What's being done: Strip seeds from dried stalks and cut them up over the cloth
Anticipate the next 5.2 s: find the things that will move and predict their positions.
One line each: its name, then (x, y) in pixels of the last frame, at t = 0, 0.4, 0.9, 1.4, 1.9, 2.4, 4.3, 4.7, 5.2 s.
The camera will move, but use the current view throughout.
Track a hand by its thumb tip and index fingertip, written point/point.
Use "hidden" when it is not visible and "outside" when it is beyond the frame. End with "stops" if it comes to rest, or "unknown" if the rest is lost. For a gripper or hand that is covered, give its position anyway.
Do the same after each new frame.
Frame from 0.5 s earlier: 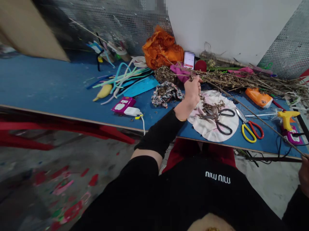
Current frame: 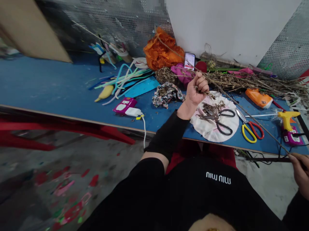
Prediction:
long dried stalk: (227, 95) (225, 91) (225, 98) (225, 100) (226, 100) (223, 99) (225, 99) (224, 98) (222, 98)
bunch of dried seed sprigs: (204, 91) (187, 77) (189, 69) (190, 70) (190, 71) (190, 73) (184, 68) (191, 73) (188, 77)
left hand: (199, 66)/(204, 80) (176, 58)/(181, 68) (197, 68)/(192, 70) (196, 72)/(195, 71) (196, 74)/(195, 74) (192, 70)/(190, 69) (188, 59)/(187, 71) (195, 63)/(198, 73) (191, 62)/(194, 63)

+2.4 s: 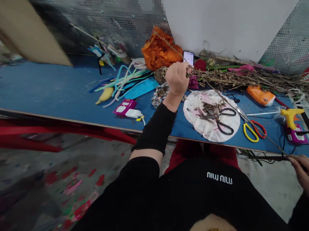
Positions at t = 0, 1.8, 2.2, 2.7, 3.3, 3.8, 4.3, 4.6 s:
long dried stalk: (223, 98) (225, 98) (224, 97) (222, 98) (240, 94) (234, 109) (234, 97) (231, 92)
bunch of dried seed sprigs: (189, 72) (182, 68) (189, 72) (186, 76) (196, 79) (228, 113) (225, 98) (221, 94)
left hand: (190, 69)/(189, 68) (186, 57)/(186, 70) (193, 62)/(196, 72) (189, 61)/(192, 62) (206, 76)/(201, 85) (226, 106)/(224, 110) (221, 90)/(220, 97) (217, 87)/(213, 93)
right hand: (289, 161)/(288, 160) (299, 162)/(299, 158) (292, 162)/(291, 161) (287, 163)/(285, 162) (295, 158)/(293, 157) (293, 146)/(293, 142) (305, 132)/(305, 129) outside

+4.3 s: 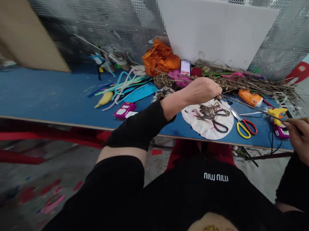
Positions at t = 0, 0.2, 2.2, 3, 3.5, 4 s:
long dried stalk: (226, 97) (223, 92) (237, 79) hidden hidden hidden
bunch of dried seed sprigs: (218, 98) (214, 94) (235, 37) (196, 98) (196, 97) (202, 104)
left hand: (215, 92)/(214, 97) (211, 88)/(208, 93) outside/(250, 11) (197, 94)/(199, 95) (200, 93)/(197, 96) (203, 85)/(204, 99)
right hand: (284, 123)/(284, 121) (289, 122)/(288, 120) (224, 84)/(222, 91) unknown

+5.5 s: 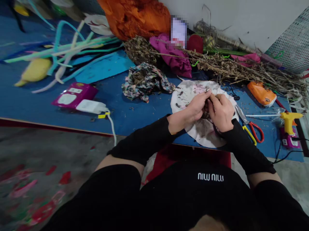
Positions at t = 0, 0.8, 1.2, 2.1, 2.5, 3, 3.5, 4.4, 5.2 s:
black-handled scissors: (216, 126) (216, 126) (216, 126) (216, 126) (215, 118) (216, 117) (219, 119) (240, 120) (235, 105)
bunch of dried seed sprigs: (207, 106) (209, 100) (210, 103) (211, 104) (204, 85) (199, 86) (199, 87) (196, 128) (180, 121)
left hand: (213, 90)/(210, 96) (205, 75)/(215, 95) (210, 81)/(213, 104) (210, 102)/(209, 106) (203, 86)/(205, 91) (201, 86)/(202, 89) (201, 84)/(201, 89) (190, 129)/(194, 128) (174, 123)/(176, 120)
right hand: (210, 101)/(208, 94) (212, 98)/(211, 92) (208, 103)/(206, 100) (211, 99)/(211, 99) (220, 123)/(222, 111) (224, 125)/(218, 110) (228, 125)/(222, 114) (242, 126)/(242, 118) (237, 111)/(237, 103)

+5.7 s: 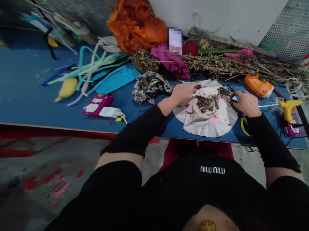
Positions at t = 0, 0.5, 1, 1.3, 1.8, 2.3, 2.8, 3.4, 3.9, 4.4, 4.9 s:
black-handled scissors: (231, 96) (214, 95) (211, 102) (211, 104) (212, 106) (214, 103) (211, 105) stops
bunch of dried seed sprigs: (197, 87) (199, 92) (198, 99) (199, 103) (199, 102) (199, 100) (198, 102) stops
left hand: (192, 91)/(190, 90) (197, 94)/(198, 99) (199, 99)/(200, 104) (202, 102)/(200, 109) (201, 103)/(198, 108) (201, 101)/(201, 103) (203, 103)/(203, 105) (202, 103)/(200, 106) (201, 103)/(200, 104) (202, 103)/(201, 104) (201, 104)/(200, 102)
right hand: (234, 101)/(235, 95) (215, 104)/(217, 94) (213, 112)/(212, 104) (213, 113)/(212, 104) (216, 113)/(214, 108) (217, 111)/(216, 103) (214, 113)/(213, 106) stops

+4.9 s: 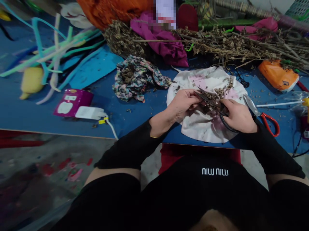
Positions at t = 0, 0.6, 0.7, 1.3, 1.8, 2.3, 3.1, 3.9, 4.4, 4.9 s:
black-handled scissors: (218, 103) (218, 104) (219, 101) (217, 103) (217, 103) (217, 104) (221, 99) (217, 104) (222, 98) (218, 102)
left hand: (204, 101)/(203, 99) (204, 100)/(202, 98) (203, 99)/(202, 95) (205, 99)/(202, 97) (206, 99)/(204, 100) (206, 99)/(205, 99) (203, 95)/(202, 94) (206, 101)/(204, 101) (201, 93)/(201, 89) (203, 97)/(201, 94)
right hand: (220, 113)/(218, 103) (221, 112)/(219, 104) (222, 110)/(220, 101) (221, 113)/(219, 103) (220, 113)/(219, 102) (220, 114)/(218, 103) (221, 109)/(222, 97) (220, 113)/(218, 103) (221, 109)/(222, 97) (217, 112)/(219, 101)

